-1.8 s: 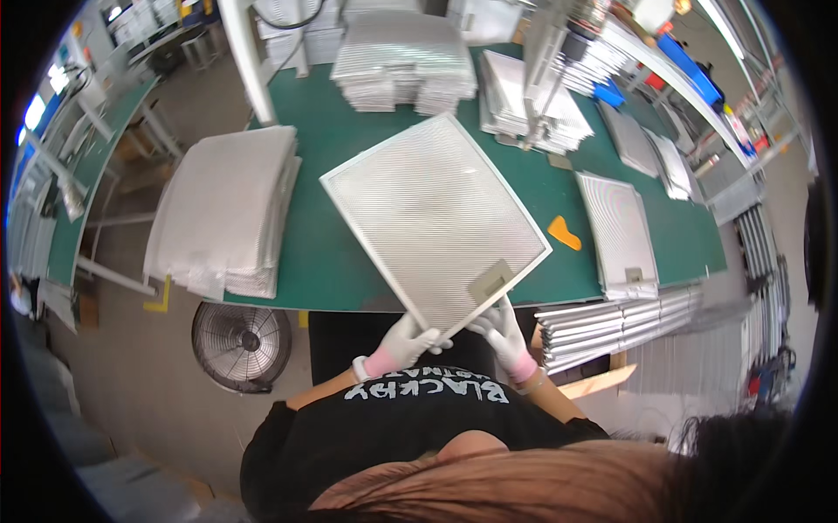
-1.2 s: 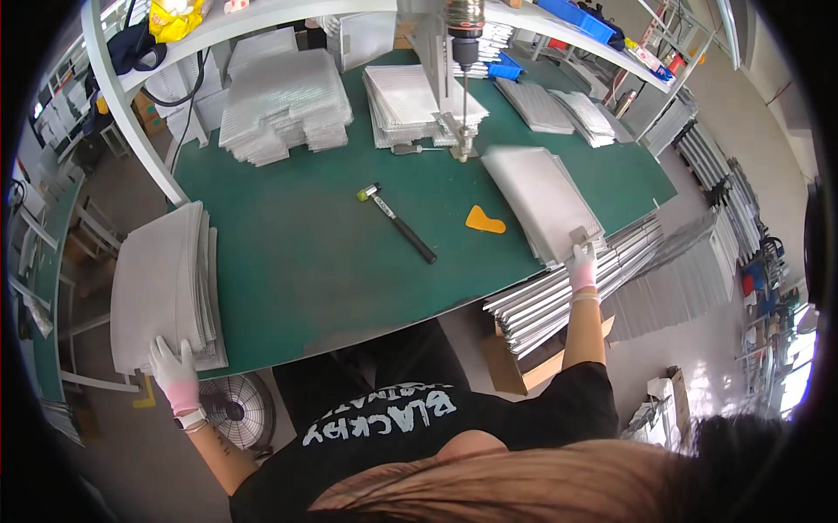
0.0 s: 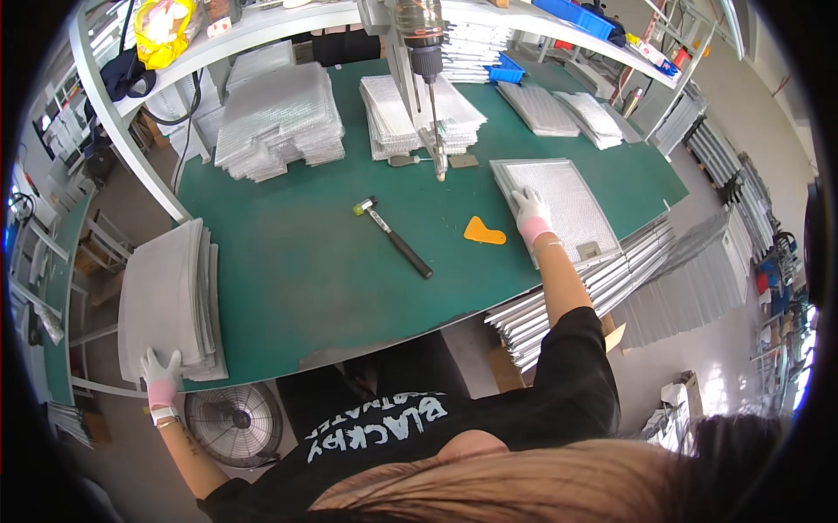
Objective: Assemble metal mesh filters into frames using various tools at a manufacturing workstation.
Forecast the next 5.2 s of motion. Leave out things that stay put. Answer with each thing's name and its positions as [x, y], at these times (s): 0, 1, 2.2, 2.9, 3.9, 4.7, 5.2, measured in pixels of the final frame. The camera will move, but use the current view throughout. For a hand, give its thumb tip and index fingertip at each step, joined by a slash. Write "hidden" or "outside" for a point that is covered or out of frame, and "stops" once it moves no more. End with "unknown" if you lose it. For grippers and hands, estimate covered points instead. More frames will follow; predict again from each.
notched metal mesh sheet: [160, 298] [256, 315] [319, 293] [316, 294] [316, 294] [313, 294] [320, 297]
notched metal mesh sheet: [276, 107] [276, 107] [276, 107] [265, 109] [267, 78] [299, 290] [303, 296]
left hand: [175, 355]/[146, 348] [268, 375]/[254, 356] [321, 314]/[293, 286] [319, 315]/[292, 287] [320, 311]/[294, 284] [289, 352]/[265, 333] [287, 348]/[258, 327]
right hand: [522, 207]/[515, 191] [397, 294]/[390, 271] [295, 118]/[319, 95] [284, 124]/[310, 96] [311, 61]/[327, 32] [384, 320]/[380, 291] [382, 326]/[380, 301]

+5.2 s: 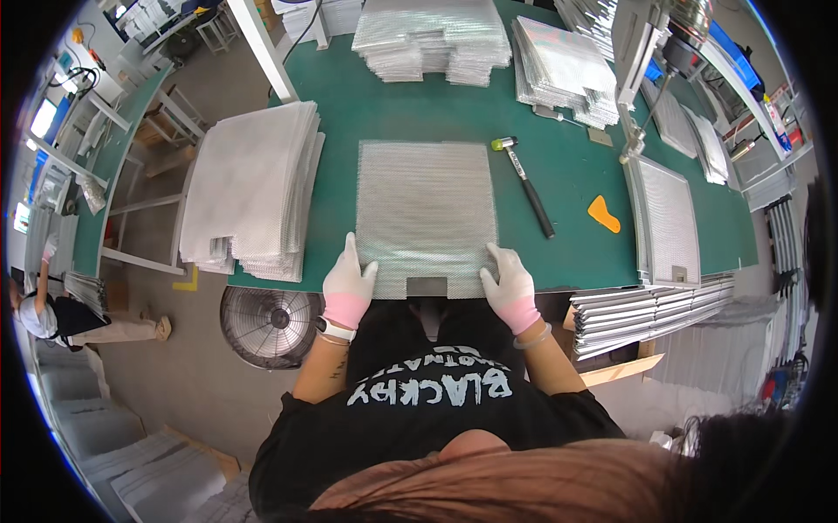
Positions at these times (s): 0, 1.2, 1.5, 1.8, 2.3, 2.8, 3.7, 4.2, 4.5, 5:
notched metal mesh sheet: [427, 217] [431, 197] [431, 197] [431, 197] [431, 197] hidden hidden hidden hidden hidden
notched metal mesh sheet: [566, 61] [543, 59] [527, 53] [610, 60] [437, 144] [425, 198] [425, 200] [426, 208] [428, 222] [430, 221]
small gray latch plate: [600, 136] [600, 136] [600, 136] [600, 136] [600, 136] [600, 136] [600, 136] [596, 133] [572, 178] [461, 340]
left hand: [375, 264]/[349, 234] [365, 267]/[358, 236] [359, 266]/[350, 241] [418, 217]/[404, 194] [393, 231]/[378, 200] [395, 246]/[362, 212] [396, 250]/[365, 216] [391, 263]/[376, 223] [397, 283]/[376, 238] [410, 303]/[423, 307]
right hand: [485, 271]/[492, 246] [537, 89]/[551, 93] [534, 66]/[562, 67] [599, 98]/[629, 90] [525, 227]/[559, 187] [480, 241]/[499, 205] [482, 244]/[492, 216] [588, 132]/[605, 135] [591, 144]/[605, 140] [457, 347]/[449, 338]

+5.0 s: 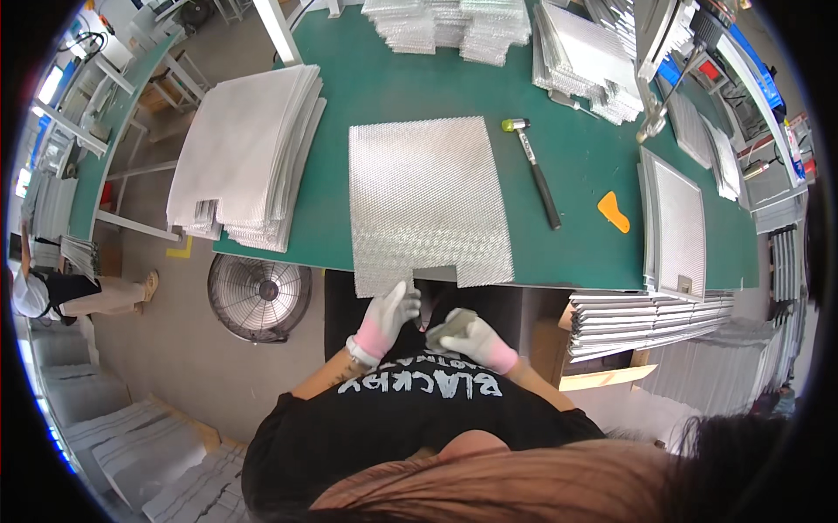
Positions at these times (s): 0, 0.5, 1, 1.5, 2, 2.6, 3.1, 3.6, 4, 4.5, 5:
notched metal mesh sheet: [428, 200] [425, 207] [424, 209] [423, 209] [427, 207] [437, 237] [440, 237] [443, 234] [446, 210] [431, 178] [431, 178]
small gray latch plate: [450, 329] [434, 297] [432, 297] [428, 302] [442, 293] [482, 308] [476, 311] [471, 303] [460, 280] [426, 241] [426, 241]
left hand: [400, 285]/[414, 290] [401, 288]/[415, 290] [401, 290]/[418, 294] [420, 297]/[429, 308] [425, 311]/[440, 309] [471, 291]/[483, 252] [469, 293]/[481, 259] [464, 279]/[476, 252] [448, 290]/[464, 242] [472, 309]/[488, 276] [235, 341]/[281, 328]
right hand: [446, 336]/[438, 326] [439, 299]/[427, 300] [434, 303]/[428, 306] [462, 287]/[452, 293] [438, 296]/[420, 309] [486, 291]/[480, 288] [483, 291]/[476, 290] [468, 284]/[457, 288] [519, 302]/[517, 296] [505, 320]/[507, 319] [562, 319]/[552, 312]

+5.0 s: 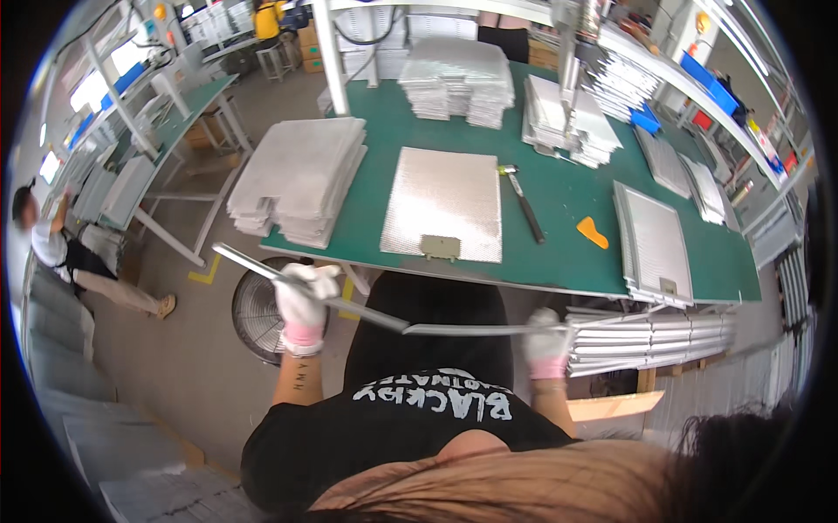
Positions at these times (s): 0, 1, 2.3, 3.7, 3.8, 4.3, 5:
notched metal mesh sheet: [445, 203] [437, 221] [443, 193] [464, 26] [469, 44] [458, 132] [457, 169]
small gray latch plate: [440, 246] [428, 270] [440, 231] [450, 136] [454, 149] [446, 197] [445, 211]
aluminum frame strip: [409, 328] [491, 315] [510, 296] [511, 215] [515, 215] [512, 217] [514, 210]
left hand: [284, 280]/[323, 281] [462, 279]/[479, 283] [403, 242]/[403, 233] [375, 132]/[372, 120] [380, 138]/[379, 126] [390, 190]/[391, 177] [385, 172]/[388, 156]
right hand: [557, 328]/[548, 321] [492, 258]/[484, 254] [491, 226]/[493, 228] [526, 146]/[536, 171] [526, 156]/[536, 180] [506, 196]/[508, 182] [526, 178]/[526, 167]

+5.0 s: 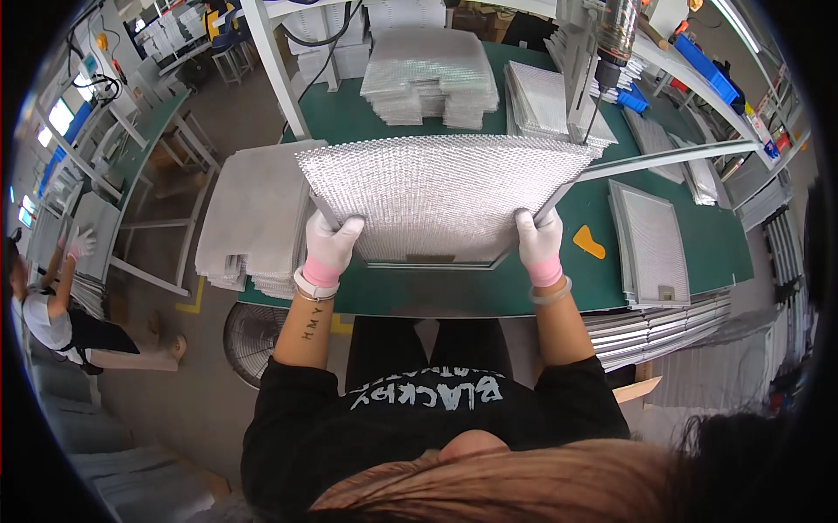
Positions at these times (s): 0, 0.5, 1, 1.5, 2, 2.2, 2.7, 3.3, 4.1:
notched metal mesh sheet: [437, 196] [428, 208] [427, 208] [423, 214] [439, 233] [444, 255] [442, 308] [431, 228] [418, 225]
small gray latch plate: [429, 259] [430, 264] [431, 266] [432, 271] [433, 274] [433, 271] [433, 263] [427, 262] [416, 274]
aluminum frame strip: [508, 251] [504, 252] [507, 250] [511, 250] [522, 257] [515, 263] [511, 270] [437, 193] [397, 177]
left hand: [356, 221]/[356, 199] [357, 228]/[355, 208] [346, 204]/[338, 182] [334, 208]/[333, 190] [356, 231]/[360, 214] [360, 269]/[364, 262] [347, 368]/[343, 362] [348, 213]/[334, 163] [369, 184]/[311, 155]
right hand: [519, 208]/[518, 194] [500, 222]/[502, 206] [500, 219]/[502, 203] [530, 197]/[532, 179] [541, 205]/[544, 202] [542, 246]/[541, 238] [551, 337]/[547, 323] [548, 214]/[539, 178] [480, 194]/[430, 166]

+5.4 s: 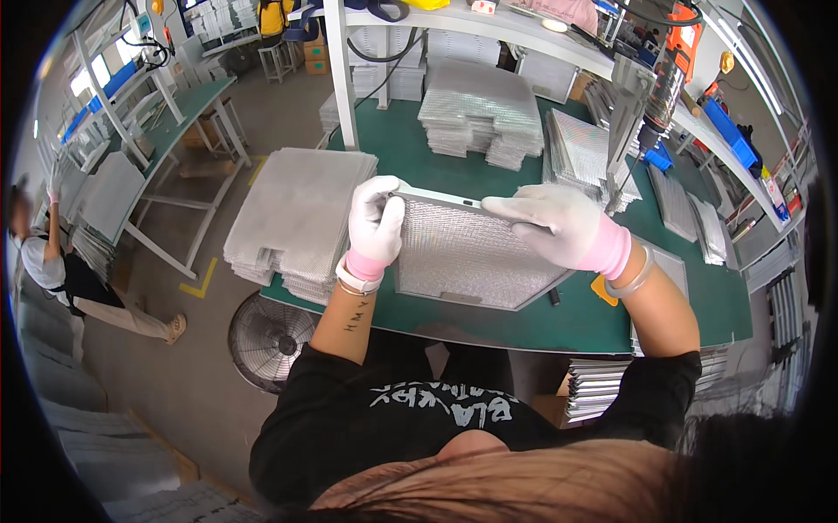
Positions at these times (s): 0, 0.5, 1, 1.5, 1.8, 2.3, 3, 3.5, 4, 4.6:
notched metal mesh sheet: [471, 252] [476, 256] [469, 261] [483, 246] [520, 255] [462, 223] [459, 227] [465, 232] [462, 219] [463, 217]
small gray latch plate: [461, 297] [463, 298] [460, 300] [465, 296] [444, 262] [409, 205] [406, 210] [404, 212] [405, 204] [406, 203]
aluminum frame strip: [465, 205] [463, 209] [466, 244] [488, 236] [473, 227] [469, 215] [468, 222] [472, 223] [467, 214] [467, 213]
mallet with black handle: [554, 295] [554, 295] [554, 295] [554, 295] [548, 264] [618, 292] [612, 276] [570, 292] stops
orange electric screwdriver with screw feeder: [655, 98] [655, 98] [655, 98] [655, 98] [655, 98] [655, 98] [655, 98] [655, 98] [712, 150] [680, 150]
left hand: [398, 202]/[392, 184] [389, 199]/[388, 186] [398, 202]/[393, 183] [398, 196]/[385, 174] [556, 236]/[572, 231] [553, 250]/[556, 237] [554, 251]/[537, 233] [567, 257]/[549, 261] [576, 243]/[558, 244] [580, 249]/[563, 245]
right hand: [527, 227]/[490, 201] [467, 215]/[460, 198] [433, 205]/[450, 191] [632, 225]/[627, 207] [536, 278]/[544, 268] [631, 337]/[629, 308] [619, 327]/[623, 291] [649, 147]/[676, 120] [740, 141]/[727, 107] [746, 114]/[734, 86]

